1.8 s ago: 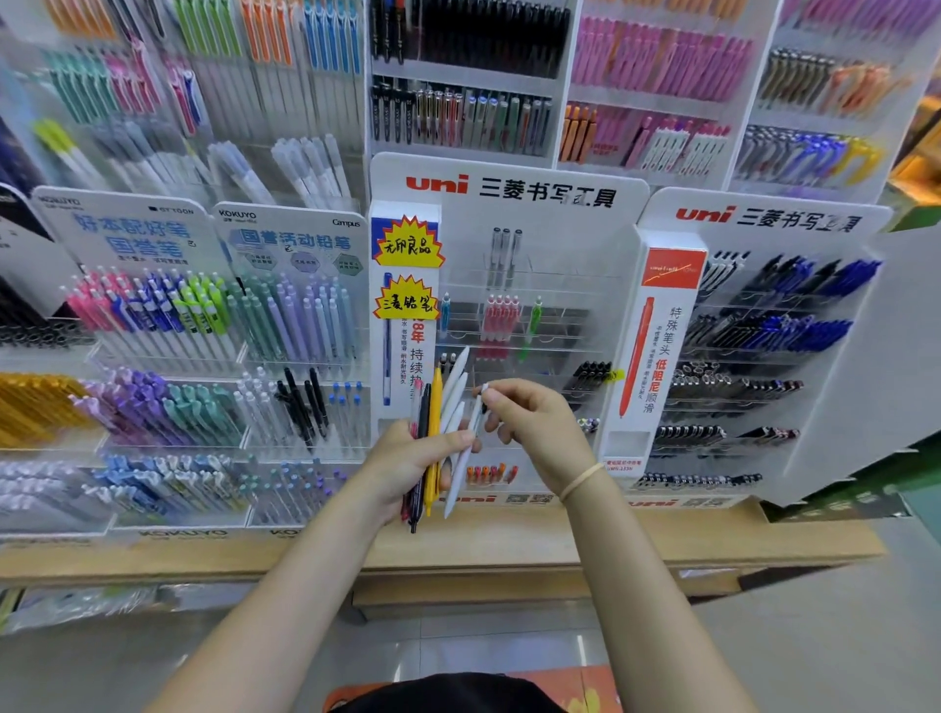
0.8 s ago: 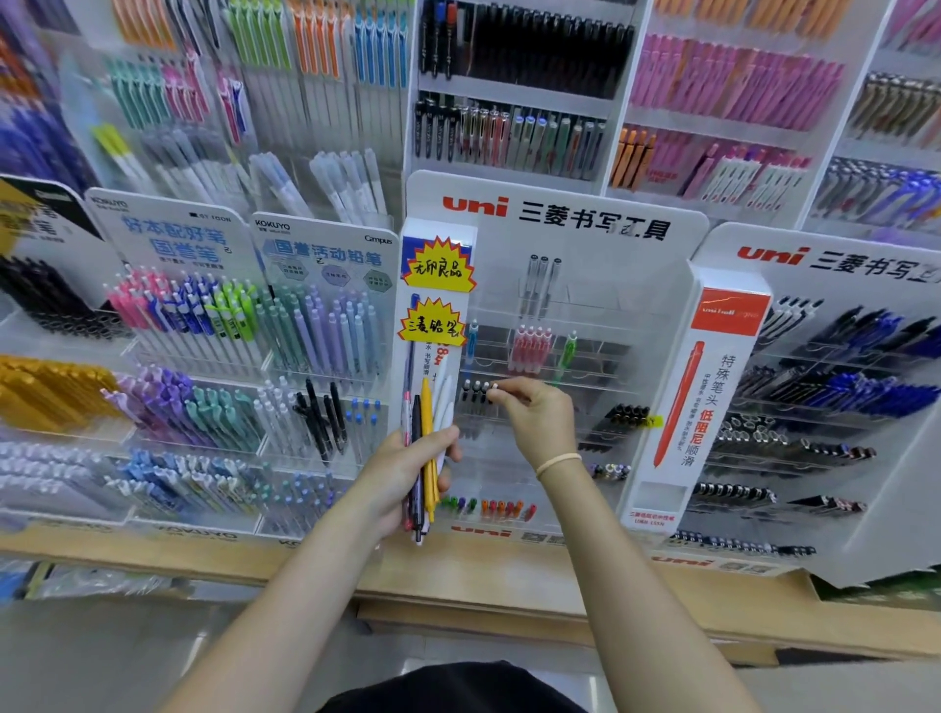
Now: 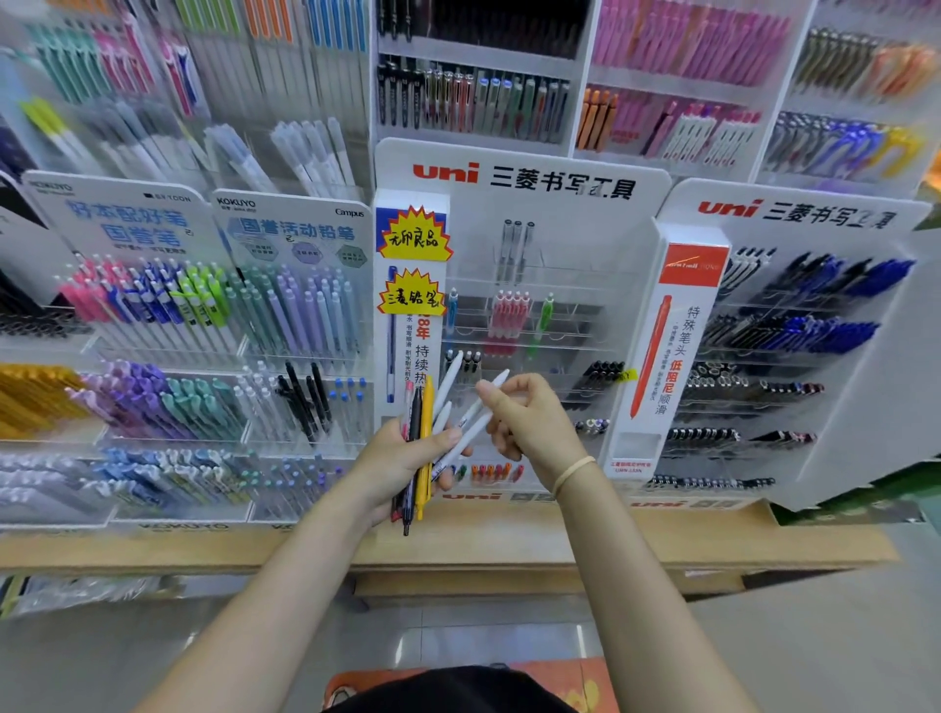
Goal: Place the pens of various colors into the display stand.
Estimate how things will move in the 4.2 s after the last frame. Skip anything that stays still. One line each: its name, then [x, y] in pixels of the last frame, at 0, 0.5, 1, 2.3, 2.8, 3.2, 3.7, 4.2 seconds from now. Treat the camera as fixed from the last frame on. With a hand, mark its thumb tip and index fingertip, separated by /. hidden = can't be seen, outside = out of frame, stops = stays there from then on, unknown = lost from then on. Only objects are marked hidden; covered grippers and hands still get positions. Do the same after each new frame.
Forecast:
white pen: [473, 409] [497, 381] [466, 441] [490, 356] [486, 364] hidden hidden hidden
white pen: hidden hidden hidden hidden [445, 394] [465, 435] [457, 426] [467, 458]
white pen: hidden hidden hidden hidden [448, 366] [464, 390] [462, 384] [461, 378]
yellow pen: [425, 444] [398, 437] [432, 431] [421, 411] [427, 421] [440, 439] [401, 424] [444, 425]
black pen: [412, 460] [389, 446] [420, 445] [413, 429] [418, 438] [426, 456] [395, 445] [430, 451]
pink-red pen: hidden hidden hidden hidden [407, 443] [417, 452] [374, 421] hidden
left hand: [461, 431]/[456, 431] [437, 406]/[426, 423] [470, 408]/[465, 427] [452, 389]/[447, 414] [459, 402]/[465, 406] [475, 425]/[473, 439] [430, 399]/[430, 401] [474, 404]/[485, 428]
right hand: [480, 382]/[494, 394] [504, 400]/[515, 398] [488, 414]/[481, 416] [493, 349]/[494, 346] [491, 355]/[491, 354] [486, 397]/[483, 408] [487, 436]/[493, 433] [503, 411]/[493, 404]

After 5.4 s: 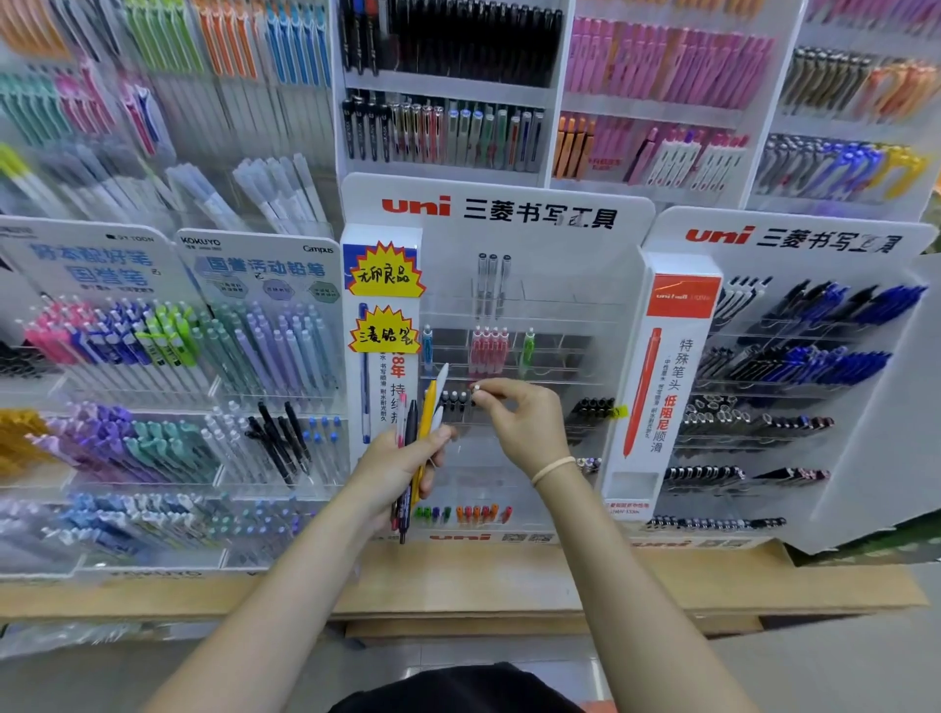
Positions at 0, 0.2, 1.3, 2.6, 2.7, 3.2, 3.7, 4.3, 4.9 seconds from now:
white pen: [437, 400] [436, 401] [440, 468] [486, 396] [482, 402] hidden hidden hidden hidden
yellow pen: [423, 438] [423, 443] [399, 444] [428, 422] [425, 423] [461, 456] [433, 458] [404, 528] outside
black pen: [407, 469] [404, 474] [391, 489] [416, 467] [413, 469] [433, 492] [391, 483] [370, 533] outside
pink-red pen: [398, 459] [395, 461] [374, 468] hidden hidden [429, 464] [373, 465] [366, 505] outside
left hand: [454, 424]/[448, 438] [444, 427]/[452, 437] [434, 446]/[429, 444] [456, 425]/[457, 430] [455, 428]/[454, 435] [482, 464]/[482, 465] [429, 435]/[439, 444] [425, 492]/[424, 507] outside
right hand: [479, 393]/[478, 384] [474, 398]/[474, 388] [439, 506]/[452, 502] [496, 389]/[488, 389] [488, 396]/[483, 394] [473, 408]/[475, 426] [459, 476]/[466, 475] [428, 452]/[422, 464] outside

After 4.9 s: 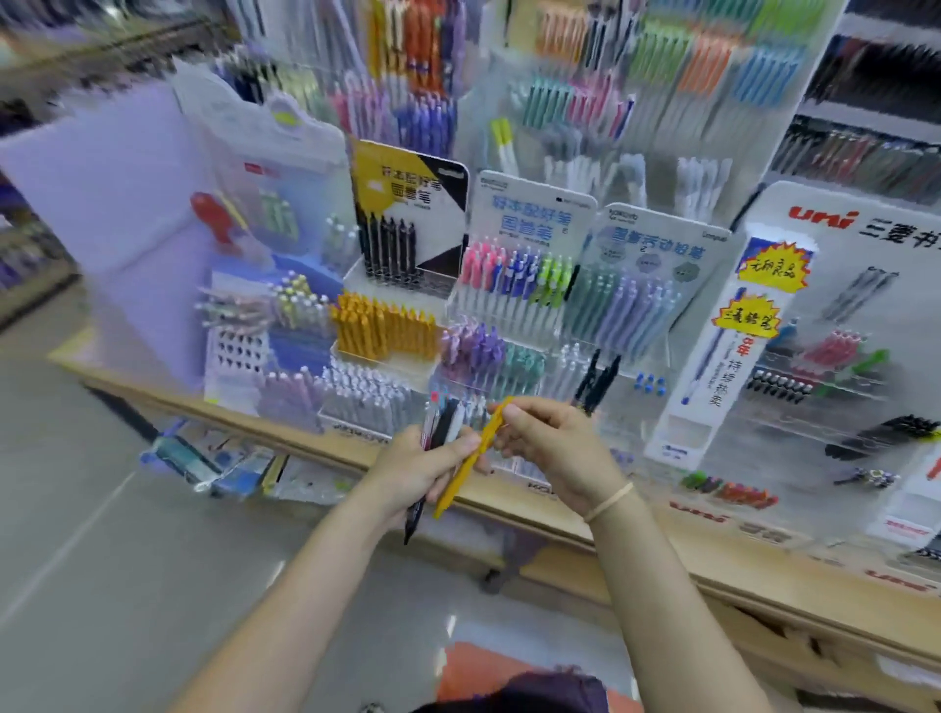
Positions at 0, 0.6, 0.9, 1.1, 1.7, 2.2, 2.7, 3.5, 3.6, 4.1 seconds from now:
yellow pen: [472, 457] [384, 315] [375, 312] [368, 317] [352, 304] hidden hidden hidden hidden hidden
white pen: [453, 437] [327, 363] [325, 348] [324, 339] [310, 325] [343, 328] [410, 398] [828, 544] [841, 499] [864, 384]
black pen: [428, 470] [313, 388] [314, 354] [315, 345] [293, 333] [301, 336] [394, 381] [744, 508] [760, 481] [762, 409]
pink-red pen: [425, 441] [304, 375] [305, 357] [306, 346] [280, 338] [291, 340] [384, 382] [720, 517] [737, 489] [745, 407]
left hand: [482, 437]/[488, 457] [337, 362]/[340, 369] [330, 326]/[338, 332] [332, 326]/[345, 329] [315, 318]/[335, 324] [325, 325]/[335, 336] [420, 375]/[425, 392] [759, 505]/[754, 520] [772, 477]/[771, 491] [765, 405]/[778, 417]
right hand: [513, 412]/[497, 416] [408, 307]/[404, 299] [383, 305]/[385, 303] [374, 312]/[375, 308] [354, 299]/[358, 301] [361, 342]/[362, 343] [434, 402]/[429, 405] [884, 534]/[879, 530] [891, 490]/[888, 487] [890, 386]/[889, 381]

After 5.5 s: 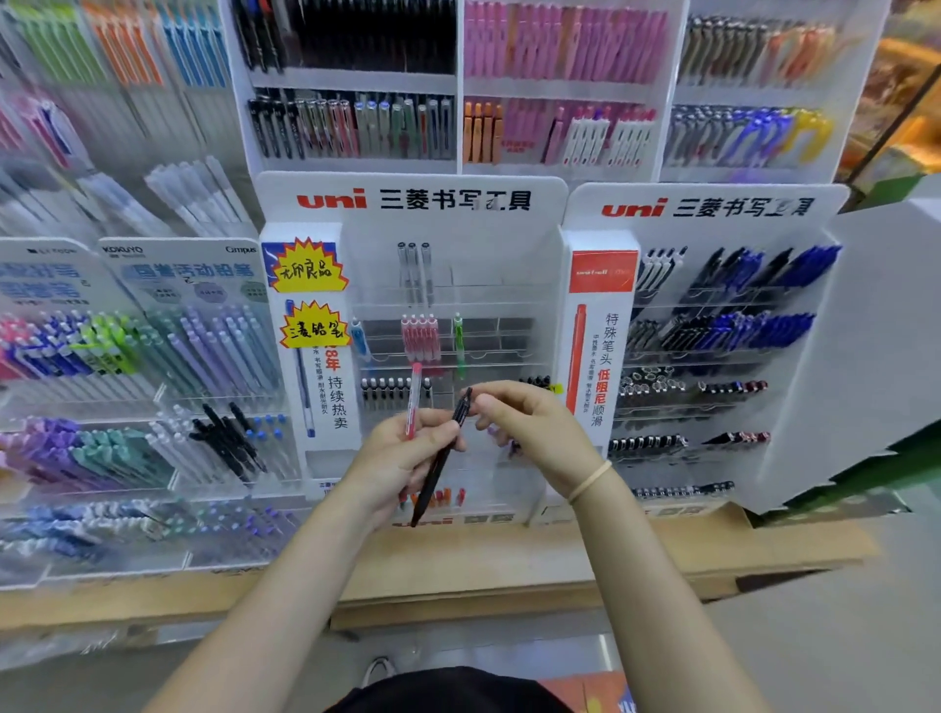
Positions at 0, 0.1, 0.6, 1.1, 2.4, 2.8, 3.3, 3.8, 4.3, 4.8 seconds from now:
black pen: [441, 457] [446, 460] [446, 459] [479, 434] outside outside outside outside outside outside
pink-red pen: [412, 422] [418, 426] [417, 422] [378, 435] outside outside outside outside outside outside
left hand: [451, 424]/[457, 422] [455, 430]/[461, 430] [455, 426]/[462, 428] [398, 415]/[420, 427] outside outside outside outside outside outside
right hand: [481, 399]/[467, 393] [483, 406]/[470, 401] [474, 408]/[466, 402] [510, 390]/[502, 391] outside outside outside outside outside outside

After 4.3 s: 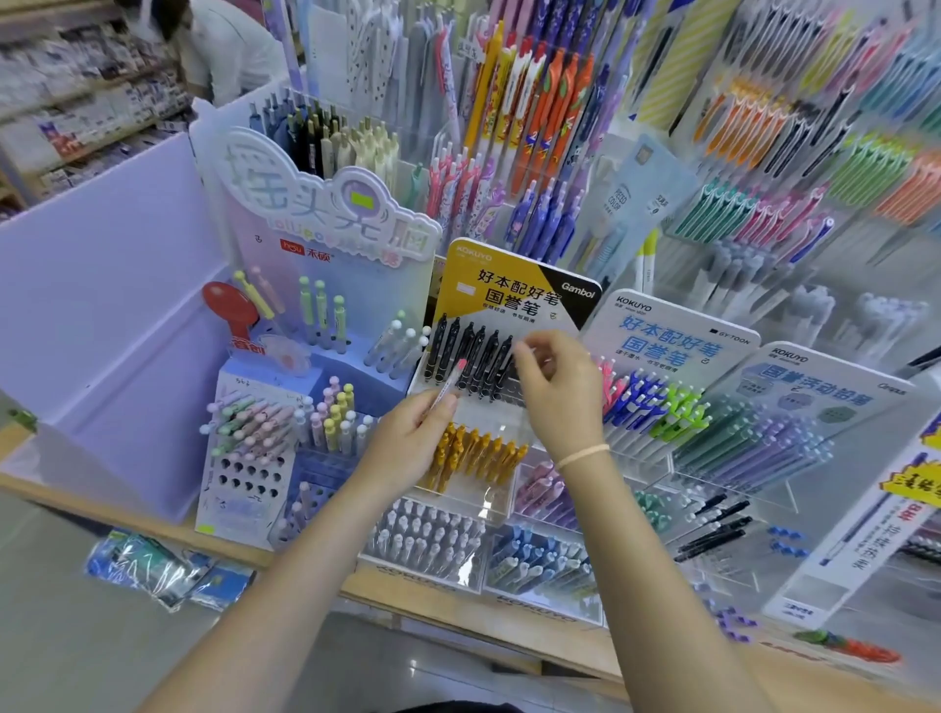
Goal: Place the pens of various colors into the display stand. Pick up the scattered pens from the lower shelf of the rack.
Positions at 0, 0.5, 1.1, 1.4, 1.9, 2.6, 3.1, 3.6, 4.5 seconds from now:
pink-red pen: [445, 390] [511, 439] [769, 635] outside outside [891, 662] [882, 660] [882, 660] hidden
left hand: [450, 392]/[463, 392] [499, 431]/[500, 420] [764, 611]/[775, 585] [939, 686]/[931, 658] [889, 668]/[853, 590] [871, 663]/[835, 584] [879, 670]/[834, 587] outside outside/[789, 658]
right hand: [517, 344]/[521, 343] [551, 490]/[559, 473] [808, 599]/[800, 584] outside outside [911, 663]/[903, 659] outside outside outside/[843, 702]

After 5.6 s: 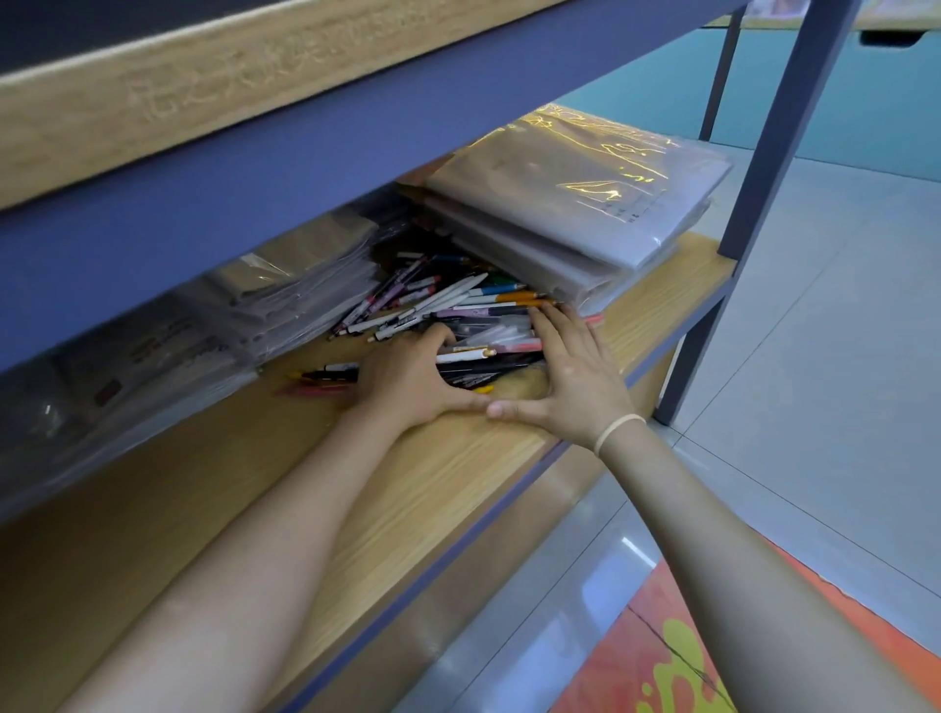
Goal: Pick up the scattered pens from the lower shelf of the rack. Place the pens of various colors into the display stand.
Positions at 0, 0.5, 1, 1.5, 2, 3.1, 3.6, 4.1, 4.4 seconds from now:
bunch of assorted pens: [448, 360] [443, 309] [472, 301] hidden hidden hidden hidden hidden hidden
left hand: [496, 397]/[453, 339] [486, 347]/[431, 314] [521, 331]/[480, 331] unknown
right hand: [488, 404]/[534, 304] [487, 404]/[540, 298] [495, 368]/[546, 316] unknown

